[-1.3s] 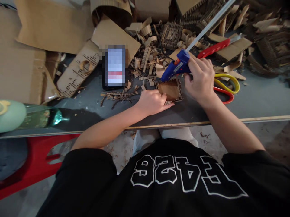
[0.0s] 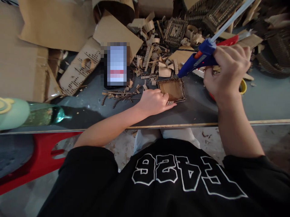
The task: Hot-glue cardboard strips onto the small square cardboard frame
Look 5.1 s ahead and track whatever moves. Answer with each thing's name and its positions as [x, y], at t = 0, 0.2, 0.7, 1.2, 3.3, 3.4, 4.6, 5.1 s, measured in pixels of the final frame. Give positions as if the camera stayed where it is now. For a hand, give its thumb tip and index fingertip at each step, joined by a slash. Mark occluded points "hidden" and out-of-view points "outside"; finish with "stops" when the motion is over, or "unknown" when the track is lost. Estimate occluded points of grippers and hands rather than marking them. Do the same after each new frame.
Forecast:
blue hot glue gun: [200, 57] [200, 58] [218, 46] [182, 63] [216, 45] [212, 48] [215, 50] [215, 50]
thin corrugated cardboard strip: [170, 103] [171, 103] [170, 103] [171, 103] [166, 83] [169, 83] [166, 79] [167, 79]
left hand: [176, 105]/[162, 100] [176, 106]/[163, 99] [176, 105]/[163, 99] [176, 105]/[163, 98] [167, 100]/[171, 90] [157, 86]/[165, 79] [156, 77]/[157, 74] [158, 81]/[159, 84]
right hand: [204, 71]/[201, 54] [204, 71]/[200, 53] [199, 65]/[212, 47] [184, 73]/[182, 52] [204, 64]/[237, 36] [197, 57]/[214, 35] [173, 82]/[175, 82] [174, 80]/[174, 82]

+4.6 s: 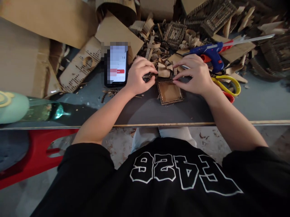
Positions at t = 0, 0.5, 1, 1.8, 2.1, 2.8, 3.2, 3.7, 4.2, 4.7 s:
left hand: [155, 77]/[157, 74] [157, 81]/[158, 83] [158, 81]/[158, 84] [158, 80]/[158, 84] [159, 82]/[162, 82] [162, 84]/[163, 83] [150, 61]/[140, 52] [134, 58]/[113, 58] [151, 65]/[149, 58] [170, 78]/[170, 77]
right hand: [171, 82]/[173, 82] [173, 80]/[172, 82] [173, 78]/[170, 80] [173, 79]/[169, 79] [172, 82]/[166, 81] [172, 85]/[166, 80] [176, 79]/[169, 69] [176, 76]/[169, 69] [182, 69]/[178, 77] [176, 84]/[180, 86]

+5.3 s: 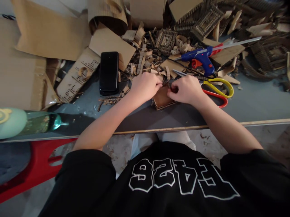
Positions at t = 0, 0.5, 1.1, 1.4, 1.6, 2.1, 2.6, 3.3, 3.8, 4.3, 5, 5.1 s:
thin corrugated cardboard strip: hidden hidden hidden hidden hidden [171, 73] [164, 87] [162, 91] [162, 88] [160, 87] [164, 80] [142, 65]
left hand: [162, 84]/[161, 87] [149, 84]/[155, 83] [129, 67]/[135, 65] [142, 72]/[139, 72] [136, 69]/[136, 70] [165, 74]/[172, 75] [164, 88]/[163, 89] [157, 94]/[161, 90] [160, 92]/[161, 89] [156, 107]/[161, 88] [161, 78]/[161, 77] [145, 66]/[149, 70]
right hand: [169, 91]/[173, 93] [162, 89]/[162, 90] [169, 86]/[164, 85] [169, 84]/[170, 84] [166, 87]/[172, 90] [185, 65]/[191, 81] [165, 85]/[167, 84] [165, 91]/[163, 87] [164, 89]/[163, 87] [162, 90]/[161, 92] [167, 76]/[171, 76] [186, 60]/[198, 49]

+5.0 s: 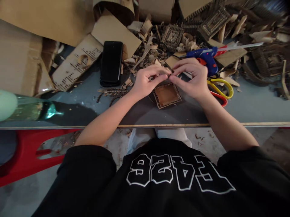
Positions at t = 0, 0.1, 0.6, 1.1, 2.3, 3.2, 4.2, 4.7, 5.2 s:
blue hot glue gun: [205, 57] [204, 56] [225, 33] [191, 54] [176, 70] [190, 64] [181, 68] [177, 70] [183, 67]
thin corrugated cardboard strip: [169, 75] [148, 58] [150, 83] [144, 81] [149, 88] stops
left hand: [166, 73]/[165, 73] [152, 59]/[154, 64] [159, 98]/[145, 89] [157, 89]/[143, 88] [161, 96]/[143, 92] stops
right hand: [172, 72]/[175, 72] [191, 59]/[203, 49] [220, 45]/[230, 47] [183, 66]/[186, 55] [182, 79]/[179, 71] [193, 76]/[189, 67] [181, 77]/[181, 62] [180, 80]/[177, 67] [185, 78]/[180, 63]

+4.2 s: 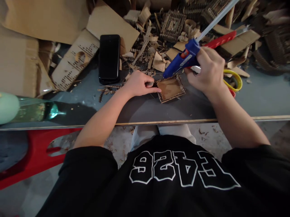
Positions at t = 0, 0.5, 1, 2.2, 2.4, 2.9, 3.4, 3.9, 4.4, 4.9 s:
blue hot glue gun: [184, 59] [179, 62] [186, 58] [180, 61] [178, 63] [180, 61] [206, 42] [205, 47] [207, 50] [207, 50]
thin corrugated cardboard strip: [150, 84] [150, 84] [150, 84] [149, 83] [149, 83] [149, 84] [147, 74] [150, 67] [165, 73] [165, 75]
left hand: [163, 90]/[143, 87] [163, 90]/[144, 88] [162, 90]/[144, 87] [163, 90]/[143, 87] [163, 90]/[143, 87] [162, 89]/[144, 87] [149, 77]/[150, 75] [152, 73]/[152, 61] [160, 81]/[159, 61] [163, 93]/[159, 70]
right hand: [184, 69]/[183, 52] [183, 72]/[180, 58] [189, 70]/[183, 53] [182, 70]/[178, 57] [180, 71]/[177, 58] [181, 68]/[180, 52] [201, 60]/[235, 15] [193, 53]/[223, 16] [167, 70]/[167, 73] [166, 77]/[163, 77]

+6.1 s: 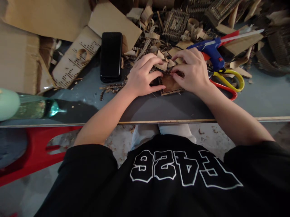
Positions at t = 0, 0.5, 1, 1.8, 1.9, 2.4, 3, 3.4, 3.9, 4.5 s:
thin corrugated cardboard strip: [167, 73] [168, 73] [168, 73] [168, 72] [167, 71] [167, 72] [167, 72] [167, 73] [166, 72] [174, 76]
left hand: [166, 91]/[162, 78] [164, 89]/[164, 76] [165, 88]/[165, 76] [165, 91]/[162, 76] [165, 90]/[161, 76] [165, 90]/[161, 76] [164, 92]/[159, 76] [164, 90]/[160, 76] [156, 78]/[161, 66] [161, 78]/[160, 74]
right hand: [169, 74]/[164, 75] [171, 72]/[167, 77] [172, 69]/[167, 77] [175, 68]/[168, 73] [174, 68]/[169, 74] [175, 68]/[168, 75] [175, 67]/[169, 76] [174, 68]/[168, 77] [180, 77]/[180, 76] [171, 74]/[165, 77]

